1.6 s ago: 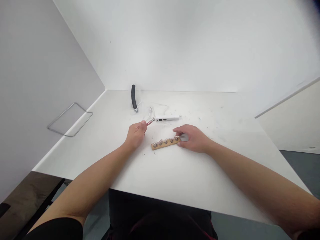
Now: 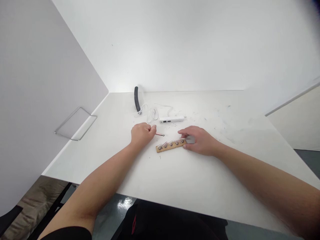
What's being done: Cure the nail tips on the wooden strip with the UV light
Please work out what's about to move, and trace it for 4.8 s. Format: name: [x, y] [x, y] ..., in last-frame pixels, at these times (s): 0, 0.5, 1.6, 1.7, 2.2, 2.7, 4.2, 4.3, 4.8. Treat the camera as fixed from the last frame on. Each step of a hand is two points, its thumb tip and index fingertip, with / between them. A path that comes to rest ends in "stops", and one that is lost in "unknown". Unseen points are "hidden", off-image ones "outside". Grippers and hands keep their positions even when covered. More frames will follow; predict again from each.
rose-gold pen-shaped nail tool: [158, 134] [165, 131] [168, 128] stops
left hand: [153, 126]/[147, 135] [163, 123]/[154, 132] [165, 121]/[157, 130] stops

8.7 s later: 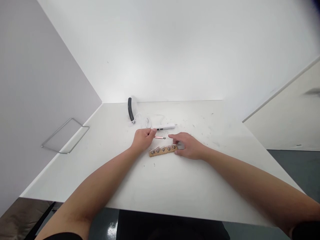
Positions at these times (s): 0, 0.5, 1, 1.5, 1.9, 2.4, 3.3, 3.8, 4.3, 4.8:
rose-gold pen-shaped nail tool: [158, 137] [158, 138] [158, 137] [157, 138] [155, 137] [150, 131] [149, 134] stops
left hand: [155, 129]/[148, 138] [155, 129]/[148, 138] [155, 129]/[148, 138] [155, 130]/[147, 139] [152, 129]/[145, 138] [147, 125]/[139, 134] [148, 127]/[140, 135] [147, 126]/[140, 133] stops

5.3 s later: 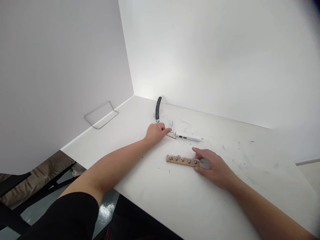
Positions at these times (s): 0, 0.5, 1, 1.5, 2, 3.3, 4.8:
rose-gold pen-shaped nail tool: [170, 136] [169, 135] [170, 135] [170, 135] [169, 134] [166, 128] [167, 128]
white UV light pen: [188, 137] [188, 137] [188, 137] [188, 137] [188, 137] [202, 139] hidden
left hand: [171, 129]/[162, 133] [170, 128]/[162, 133] [169, 127]/[163, 133] [169, 126]/[163, 133] [169, 126]/[162, 132] [163, 119]/[158, 127] [164, 120]/[159, 128]
right hand: [198, 165]/[193, 150] [198, 165]/[193, 150] [198, 165]/[192, 149] [198, 167]/[193, 150] [200, 171]/[195, 149] [202, 142]/[200, 138] unknown

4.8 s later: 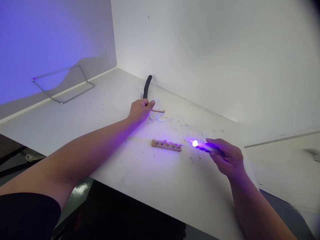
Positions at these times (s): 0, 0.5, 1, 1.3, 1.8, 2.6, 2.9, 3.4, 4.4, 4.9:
white UV light pen: hidden [221, 144] [206, 131] [202, 132] [199, 133] [198, 135] [196, 136] [194, 135] [187, 131] [183, 132]

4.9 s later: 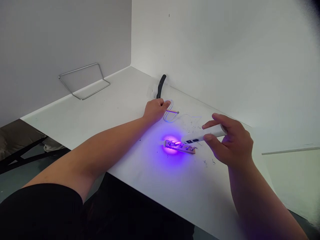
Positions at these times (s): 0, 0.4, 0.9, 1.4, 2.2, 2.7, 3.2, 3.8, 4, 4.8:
white UV light pen: [204, 135] [202, 132] [204, 134] [208, 137] [212, 138] [214, 138] [214, 139] [211, 135] [212, 139] [209, 136]
right hand: [204, 134]/[214, 114] [202, 132]/[211, 113] [202, 134]/[210, 114] [206, 136]/[216, 115] [208, 135]/[217, 116] [212, 135]/[221, 116] [212, 136]/[219, 119] [211, 134]/[222, 114] [209, 136]/[219, 116] [207, 138]/[231, 111]

